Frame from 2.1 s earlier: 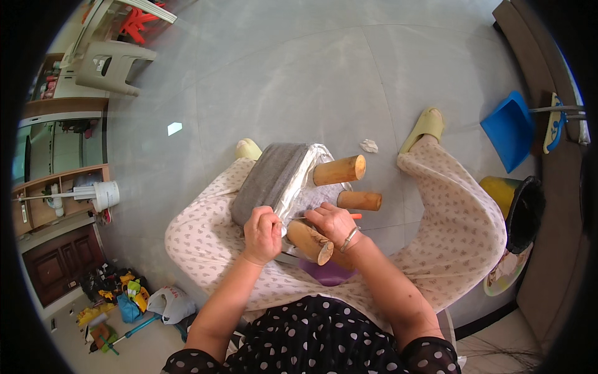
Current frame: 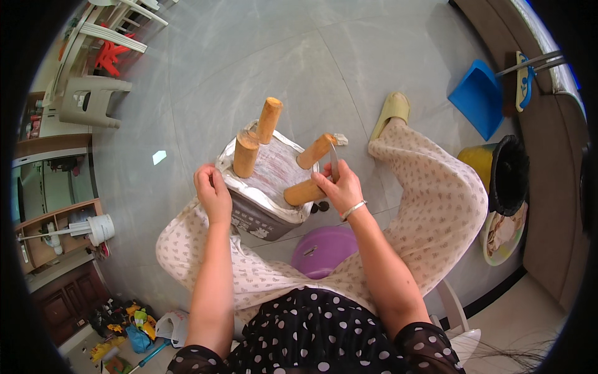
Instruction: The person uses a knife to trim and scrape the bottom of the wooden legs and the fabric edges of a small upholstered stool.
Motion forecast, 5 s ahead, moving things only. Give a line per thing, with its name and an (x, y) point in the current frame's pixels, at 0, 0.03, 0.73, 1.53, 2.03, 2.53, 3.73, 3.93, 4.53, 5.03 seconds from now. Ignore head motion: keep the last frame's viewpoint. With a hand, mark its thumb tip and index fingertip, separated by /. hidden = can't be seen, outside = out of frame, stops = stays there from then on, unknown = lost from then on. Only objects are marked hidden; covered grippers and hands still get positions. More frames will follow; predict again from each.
small upholstered stool with wooden legs: (269, 178) (269, 176) (265, 166) (253, 153) (253, 154) (252, 154) (253, 153) (253, 156) (258, 160) (262, 146)
knife with orange handle: (335, 166) (335, 165) (325, 194) (332, 173) (296, 201) (302, 192) (306, 194) (343, 196) (345, 182) (370, 143)
left hand: (216, 171)/(217, 171) (219, 174)/(219, 174) (271, 196)/(270, 195) (264, 205)/(264, 201) (260, 208)/(258, 204) (252, 200)/(252, 196) (261, 196)/(263, 188) (263, 190)/(255, 194) (274, 193)/(250, 191) (289, 162)/(272, 133)
right hand: (313, 175)/(327, 174) (312, 171)/(327, 171) (313, 181)/(316, 179) (321, 159)/(326, 156) (283, 189)/(288, 188) (288, 187)/(289, 191) (293, 182)/(295, 179) (334, 181)/(337, 180) (345, 185)/(348, 186) (357, 141)/(361, 147)

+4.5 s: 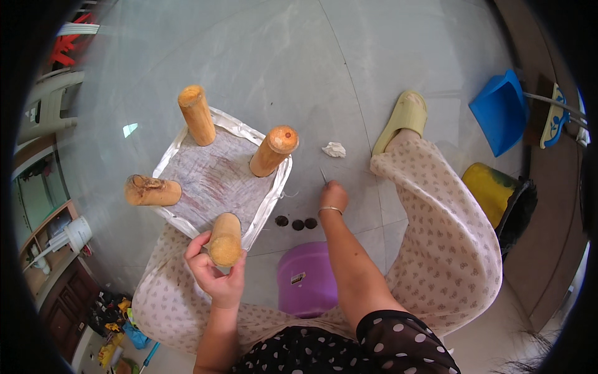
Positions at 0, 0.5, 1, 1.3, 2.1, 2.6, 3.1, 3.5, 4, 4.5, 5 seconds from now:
knife with orange handle: (326, 183) (363, 157) (533, 251) (502, 240) (496, 201) (475, 170) (361, 224) (337, 195) (294, 176) (286, 183) (295, 185)
yellow trash bin with black liner: (501, 202) (501, 202) (501, 202) (504, 207) (501, 198) (486, 149) stops
left hand: (244, 252)/(214, 258) (258, 235)/(228, 220) (497, 259)/(506, 248) (484, 253)/(491, 243) (508, 281)/(514, 271) (308, 227)/(311, 215) (291, 161)/(295, 161) (288, 175)/(293, 174) (274, 179)/(282, 181) (273, 181)/(279, 184) (288, 206)/(294, 213)
right hand: (325, 186)/(329, 188) (347, 154)/(350, 161) (533, 234)/(529, 236) (506, 226)/(505, 222) (491, 202)/(494, 195) (467, 177)/(471, 166) (351, 211)/(343, 206) (331, 186)/(325, 187) (296, 173)/(295, 181) (288, 183)/(291, 189) (295, 188)/(295, 192)

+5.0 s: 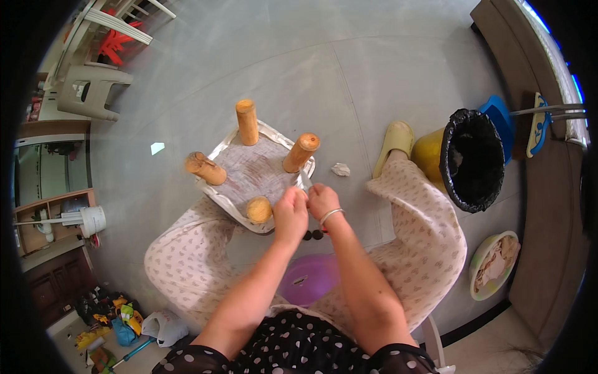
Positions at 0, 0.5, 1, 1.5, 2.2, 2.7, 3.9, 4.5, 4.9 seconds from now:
knife with orange handle: (309, 189) (308, 217) (288, 251) (278, 235) (290, 231) (285, 224) (293, 228) (353, 219) (488, 179)
left hand: (303, 194)/(306, 202) (254, 224)/(259, 223) (260, 216)/(257, 215) (260, 217)/(258, 216) (274, 218)/(272, 211) (270, 216)/(266, 213) (269, 222)/(270, 221) (358, 157)/(358, 159) (456, 144)/(458, 137)
right hand: (309, 190)/(308, 195) (307, 216)/(304, 220) (286, 250)/(280, 250) (278, 234)/(275, 237) (289, 232)/(285, 237) (285, 226)/(284, 228) (292, 228)/(287, 229) (348, 217)/(348, 204) (490, 175)/(489, 162)

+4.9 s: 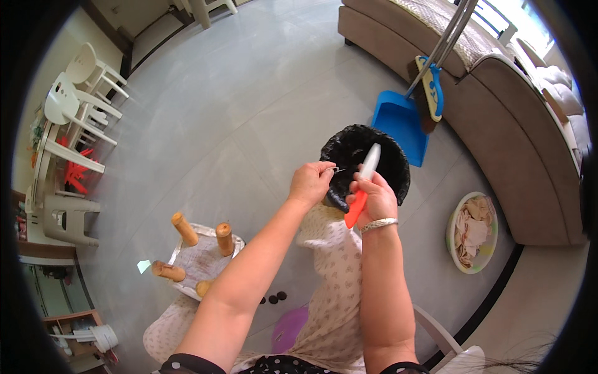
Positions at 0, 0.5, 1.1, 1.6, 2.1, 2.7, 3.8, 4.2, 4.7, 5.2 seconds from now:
small upholstered stool with wooden legs: (204, 262) (204, 262) (204, 262) (204, 267) (204, 266) (181, 268) (203, 279) stops
knife with orange handle: (363, 184) (387, 192) (258, 228) (241, 239) (254, 222) (244, 269) (276, 286) (263, 280) (199, 267) (192, 255)
left hand: (330, 173)/(332, 165) (340, 186)/(347, 166) (235, 274)/(229, 264) (209, 286)/(229, 289) (206, 284)/(216, 282) (182, 346)/(200, 330) (206, 350)/(219, 334) (207, 345)/(222, 330) (215, 347)/(228, 332) (217, 344)/(229, 332)
right hand: (360, 180)/(359, 169) (382, 187)/(386, 175) (259, 238)/(254, 231) (244, 246)/(243, 241) (253, 229)/(255, 220) (248, 275)/(240, 266) (278, 293)/(250, 287) (266, 285)/(242, 280) (228, 281)/(197, 269) (218, 277)/(190, 255)

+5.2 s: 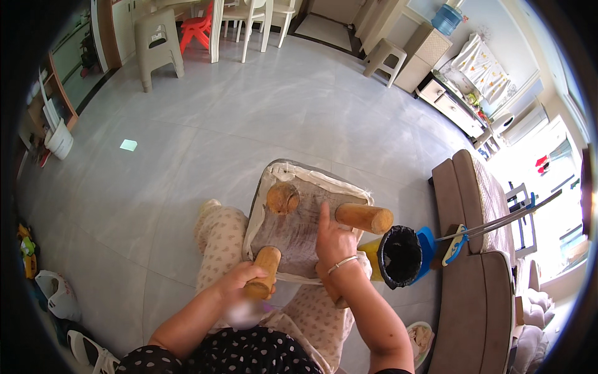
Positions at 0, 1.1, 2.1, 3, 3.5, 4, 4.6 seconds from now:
knife with orange handle: (325, 206) (333, 211) (325, 199) (295, 196) (298, 210) (282, 244) (293, 230)
right hand: (323, 232)/(325, 204) (310, 232)/(333, 209) (307, 229)/(327, 198) (295, 228)/(294, 192) (306, 240)/(297, 209) (308, 253)/(286, 235) (303, 245)/(298, 237)

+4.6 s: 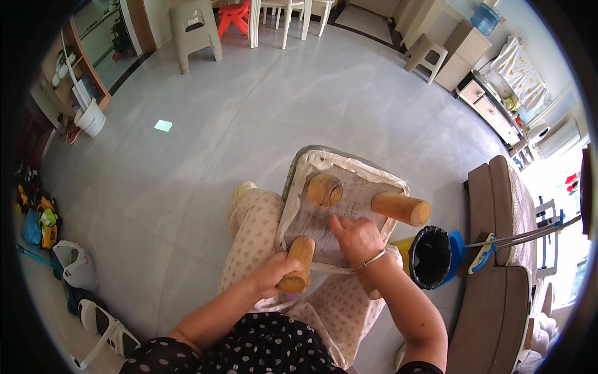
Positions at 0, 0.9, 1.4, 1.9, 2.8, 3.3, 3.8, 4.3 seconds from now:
knife with orange handle: (333, 219) (334, 224) (329, 244) (318, 271) (311, 264) (305, 265) (322, 262) (311, 260)
left hand: (300, 265)/(309, 263) (299, 265)/(305, 265) (298, 267)/(305, 263) (295, 267)/(303, 262) (292, 249)/(302, 253) (294, 244)/(303, 251) (297, 245)/(305, 253) (299, 246)/(305, 254)
right hand: (341, 235)/(337, 227) (348, 237)/(343, 228) (340, 254)/(339, 249) (318, 282)/(321, 276) (308, 276)/(314, 272) (303, 280)/(310, 275) (310, 275)/(318, 270) (308, 275)/(315, 269)

